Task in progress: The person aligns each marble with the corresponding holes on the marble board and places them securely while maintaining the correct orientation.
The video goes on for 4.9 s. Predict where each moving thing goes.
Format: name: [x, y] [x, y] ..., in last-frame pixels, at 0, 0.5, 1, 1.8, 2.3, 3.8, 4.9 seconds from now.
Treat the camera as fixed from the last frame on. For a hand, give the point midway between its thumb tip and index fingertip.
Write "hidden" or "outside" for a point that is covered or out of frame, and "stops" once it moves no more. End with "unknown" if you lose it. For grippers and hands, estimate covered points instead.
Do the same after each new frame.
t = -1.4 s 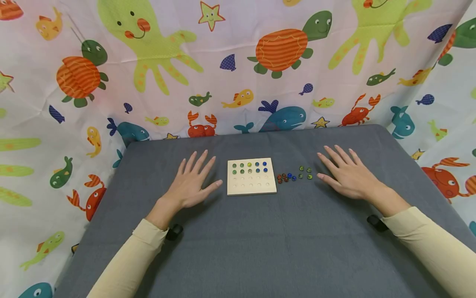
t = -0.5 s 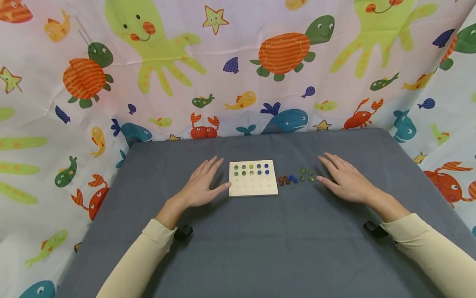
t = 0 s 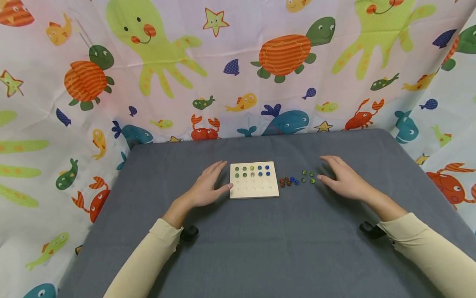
green glass marble: [312, 180] [312, 180] [312, 180] [312, 180] [312, 181] [297, 179] [276, 176]
right hand: [319, 166] [319, 167] [318, 172] [313, 180] [312, 180] [297, 179] [276, 177]

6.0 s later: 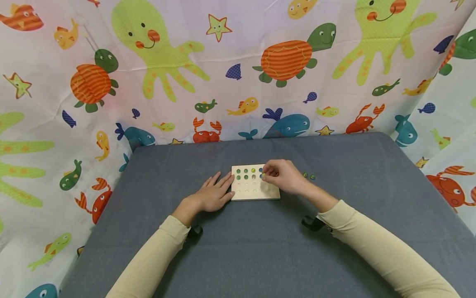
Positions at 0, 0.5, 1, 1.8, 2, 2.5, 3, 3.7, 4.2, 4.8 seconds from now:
green glass marble: [263, 175] [257, 178] [252, 179] [244, 182] [243, 182] [240, 183] stops
right hand: [263, 176] [258, 179] [253, 180] [245, 182] [244, 183] [241, 184] [240, 184] [241, 184] [249, 185] [264, 186]

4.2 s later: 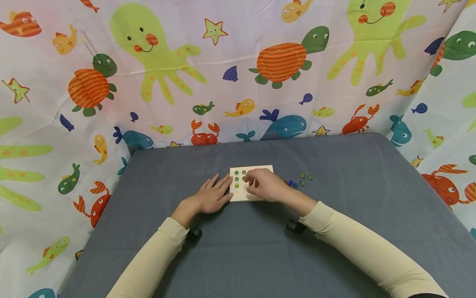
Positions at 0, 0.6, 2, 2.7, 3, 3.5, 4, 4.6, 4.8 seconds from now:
right hand: [247, 185] [262, 186] [305, 181] [313, 173] [313, 172] [309, 176] stops

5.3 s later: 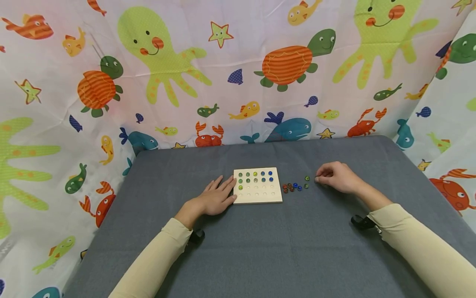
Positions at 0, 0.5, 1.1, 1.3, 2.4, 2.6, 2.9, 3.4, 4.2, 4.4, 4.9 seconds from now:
green glass marble: [317, 178] [318, 176] [310, 178] [306, 179] [289, 178] [287, 178] [285, 177] [279, 177] [276, 178] [274, 179] [270, 182]
right hand: [316, 178] [317, 176] [310, 178] [306, 179] [290, 178] [287, 178] [285, 177] [280, 177] [276, 178] [275, 179] [270, 182]

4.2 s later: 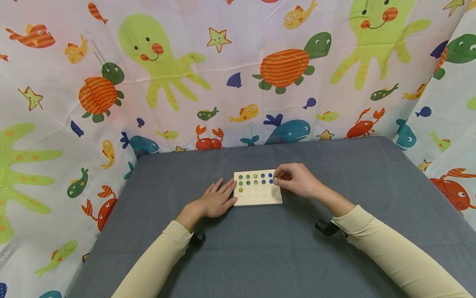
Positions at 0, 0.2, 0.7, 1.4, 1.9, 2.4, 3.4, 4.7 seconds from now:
green glass marble: [275, 180] [274, 180] [270, 183] [264, 182] [260, 184] [257, 186] [248, 194] [242, 197]
right hand: [275, 180] [274, 181] [270, 183] [264, 183] [261, 184] [257, 186] [248, 195] [243, 196]

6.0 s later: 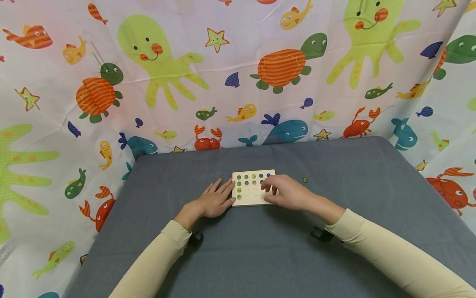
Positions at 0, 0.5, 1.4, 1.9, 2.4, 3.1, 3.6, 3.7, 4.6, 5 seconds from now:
green glass marble: [305, 180] [305, 180] [305, 180] [305, 178] [305, 178] [303, 178] [293, 181] [290, 181] [267, 181] [261, 182]
right hand: [264, 193] [284, 188] [304, 176] [305, 178] [306, 179] [303, 178] [293, 182] [290, 182] [267, 181] [261, 183]

